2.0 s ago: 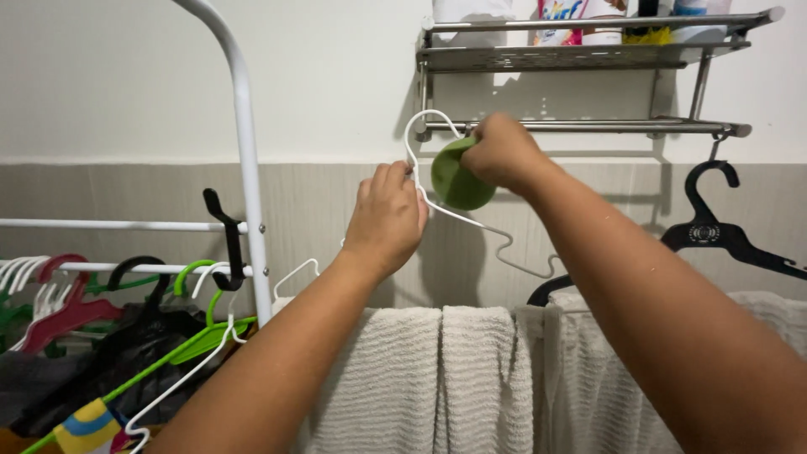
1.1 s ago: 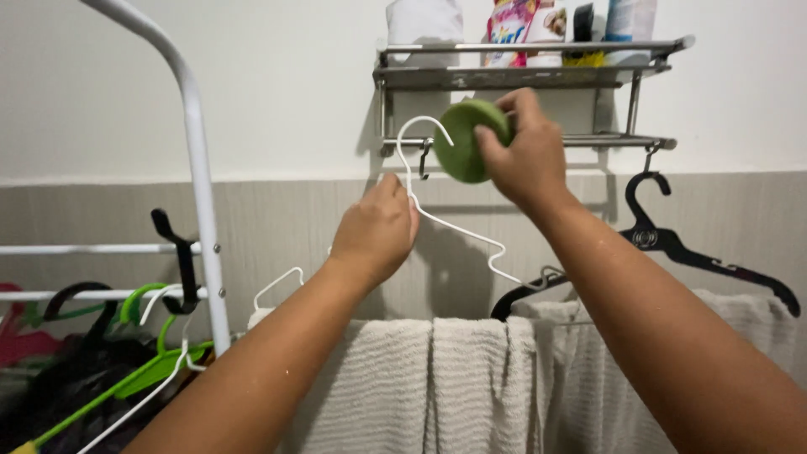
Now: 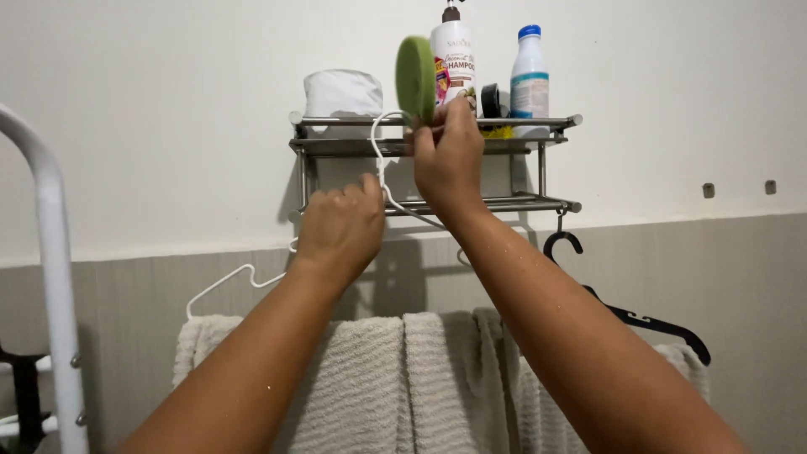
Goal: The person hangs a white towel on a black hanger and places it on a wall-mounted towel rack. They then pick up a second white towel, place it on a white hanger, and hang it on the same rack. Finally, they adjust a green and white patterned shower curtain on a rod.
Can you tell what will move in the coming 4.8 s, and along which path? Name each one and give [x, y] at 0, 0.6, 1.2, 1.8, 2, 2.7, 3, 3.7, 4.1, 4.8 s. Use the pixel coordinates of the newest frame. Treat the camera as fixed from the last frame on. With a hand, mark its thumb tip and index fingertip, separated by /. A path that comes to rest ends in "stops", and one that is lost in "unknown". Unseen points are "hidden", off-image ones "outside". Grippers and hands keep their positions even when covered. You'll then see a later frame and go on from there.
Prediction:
round green sponge: [415, 79] [404, 61] [404, 91] [400, 106] [403, 107] [405, 94] [403, 113] [399, 124] stops
white wire hanger: [382, 208] [381, 182] [376, 195] [381, 191] [382, 189] [382, 192] [384, 193] [383, 197] [379, 206] [343, 241]
white ribbed towel: [378, 385] [370, 388] [374, 366] [373, 371] [374, 373] [375, 381] [379, 383] [377, 397] [376, 425] outside
left hand: [377, 197]/[364, 203] [360, 181]/[363, 175] [359, 193]/[361, 201] [367, 193]/[366, 198] [367, 192]/[366, 199] [367, 195]/[365, 202] [369, 196]/[369, 202] [368, 202]/[367, 206] [366, 209]/[366, 213] [345, 236]/[333, 239]
right hand: [426, 125]/[433, 124] [414, 70]/[425, 67] [413, 108]/[425, 97] [400, 107]/[419, 109] [410, 107]/[422, 106] [419, 94]/[433, 90] [416, 102]/[431, 102] [435, 121]/[433, 96] [413, 174]/[428, 133] [358, 248]/[359, 246]

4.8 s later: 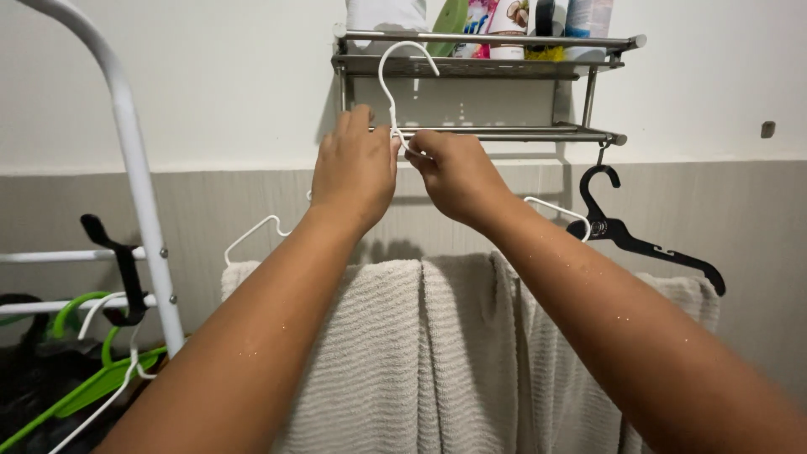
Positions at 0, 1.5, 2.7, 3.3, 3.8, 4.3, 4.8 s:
white wire hanger: [397, 149] [348, 238] [339, 260] [360, 284] stops
white ribbed towel: [403, 359] [378, 392] [369, 420] [389, 453] outside outside outside
left hand: [399, 144]/[384, 148] [372, 232]/[373, 228] [360, 256]/[354, 258] [307, 337]/[298, 317] [309, 367]/[294, 363] [315, 345]/[310, 341] [339, 367]/[347, 360]
right hand: [411, 157]/[412, 155] [396, 239]/[395, 236] [385, 258]/[385, 254] [431, 269]/[422, 259] [439, 356]/[439, 335] [444, 370]/[438, 346] [463, 365]/[454, 340]

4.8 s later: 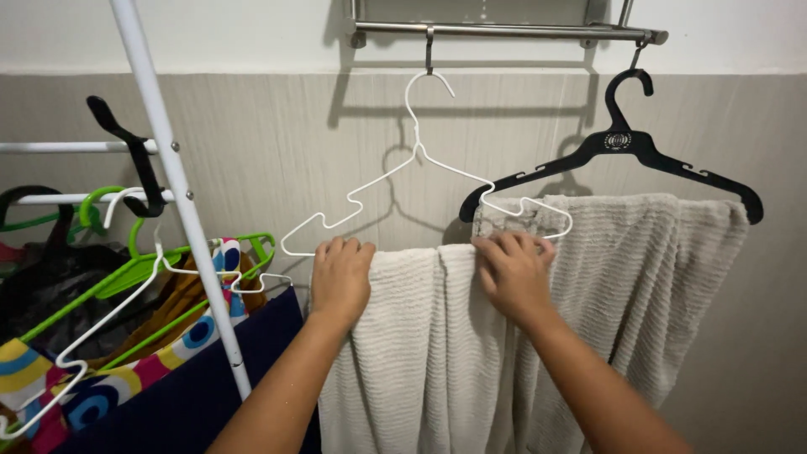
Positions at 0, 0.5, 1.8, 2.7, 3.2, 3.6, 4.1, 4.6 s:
white wire hanger: [420, 158] [420, 158] [420, 158] [420, 158] [420, 158] [420, 158] [465, 135] [471, 128]
white ribbed towel: [422, 351] [429, 353] [420, 349] [429, 347] [426, 346] [432, 349] [440, 329] [438, 308]
small metal hook: [429, 50] [429, 50] [429, 50] [429, 50] [429, 50] [429, 50] [429, 50] [490, 0]
left hand: [361, 263]/[368, 257] [346, 261]/[355, 259] [337, 253]/[346, 258] [323, 252]/[326, 236] [307, 237]/[314, 229] [384, 224]/[395, 186] [381, 187]/[391, 163] [451, 133]/[449, 62]
right hand: [481, 264]/[475, 241] [514, 254]/[509, 237] [479, 250]/[482, 244] [510, 263]/[505, 241] [515, 265]/[508, 242] [509, 234]/[520, 193] [516, 197]/[526, 158] [464, 72]/[481, 3]

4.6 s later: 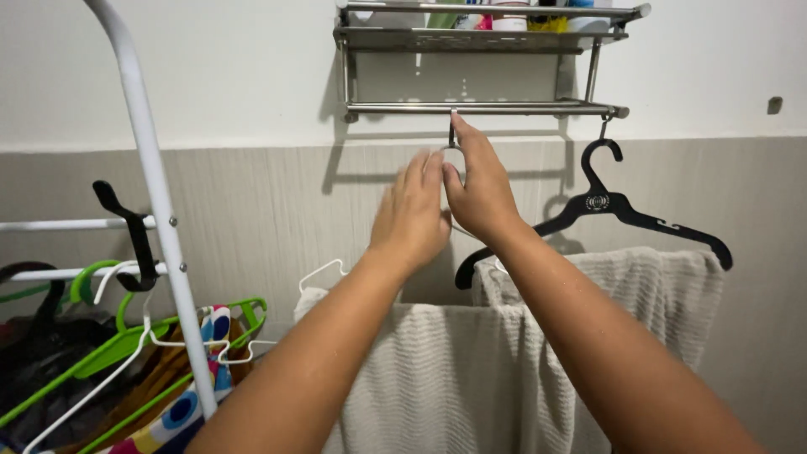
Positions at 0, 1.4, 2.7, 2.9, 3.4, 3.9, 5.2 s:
white wire hanger: [446, 219] [360, 233] [371, 248] stops
white ribbed towel: [435, 378] [385, 368] [406, 412] stops
small metal hook: [453, 130] [363, 130] hidden hidden [366, 152] stops
left hand: [439, 214]/[434, 157] [373, 150]/[376, 109] [378, 151]/[361, 114] [394, 177]/[365, 130] [412, 218]/[379, 176] [414, 272]/[379, 227] [398, 423]/[373, 346]
right hand: [447, 165]/[456, 114] [383, 165]/[396, 99] [399, 197]/[423, 118] [399, 216]/[423, 140] [423, 279]/[444, 214] [433, 318]/[451, 248] [439, 450]/[458, 357]

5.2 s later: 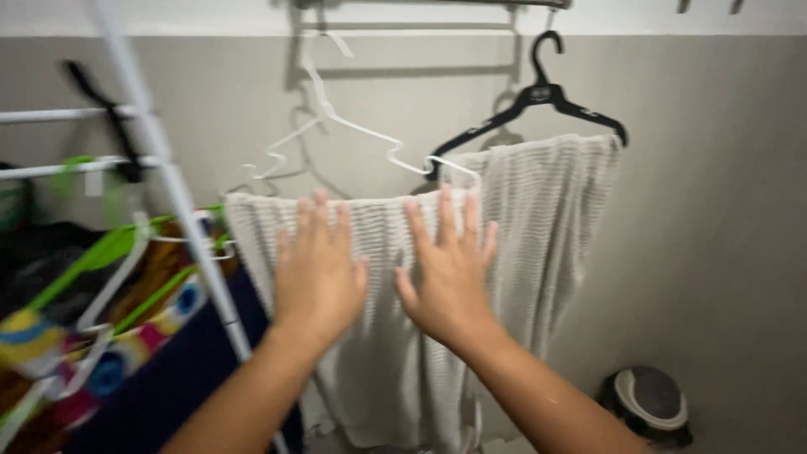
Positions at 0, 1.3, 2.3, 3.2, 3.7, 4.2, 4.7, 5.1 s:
left hand: [362, 261]/[335, 203] outside outside outside outside unknown
right hand: [396, 274]/[411, 202] outside unknown

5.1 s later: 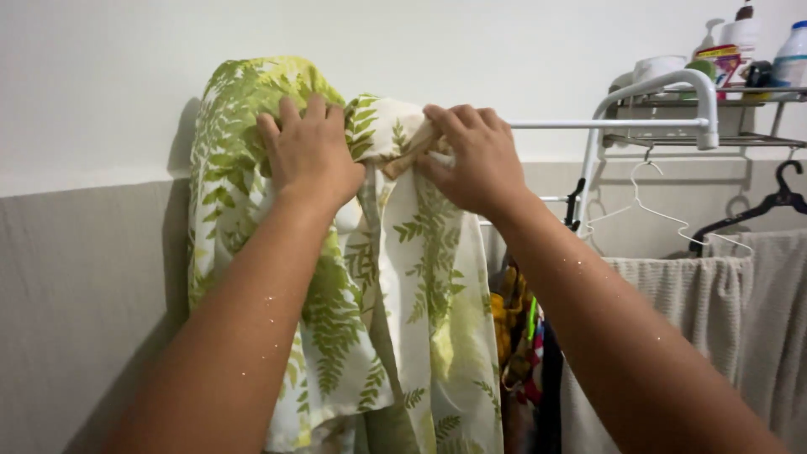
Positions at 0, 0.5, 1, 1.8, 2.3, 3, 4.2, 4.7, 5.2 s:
green and white leaf-patterned shower curtain: [347, 259] [355, 247] [363, 257] [365, 276] [376, 282] [365, 279] [399, 357] [403, 378] [393, 376]
left hand: [361, 175]/[328, 108] [340, 125]/[344, 105] [338, 129]/[336, 105] [383, 282]/[376, 280] [409, 262]/[370, 261] [357, 218]/[273, 180] [451, 429]/[429, 380] [465, 394]/[464, 358] outside/[467, 385]
right hand: [422, 160]/[432, 102] [442, 118]/[447, 110] [437, 149]/[461, 86] [410, 155]/[435, 84] [448, 141]/[445, 128] [400, 274]/[379, 238] [446, 335]/[441, 324] [486, 418]/[492, 399] [488, 433]/[483, 382]

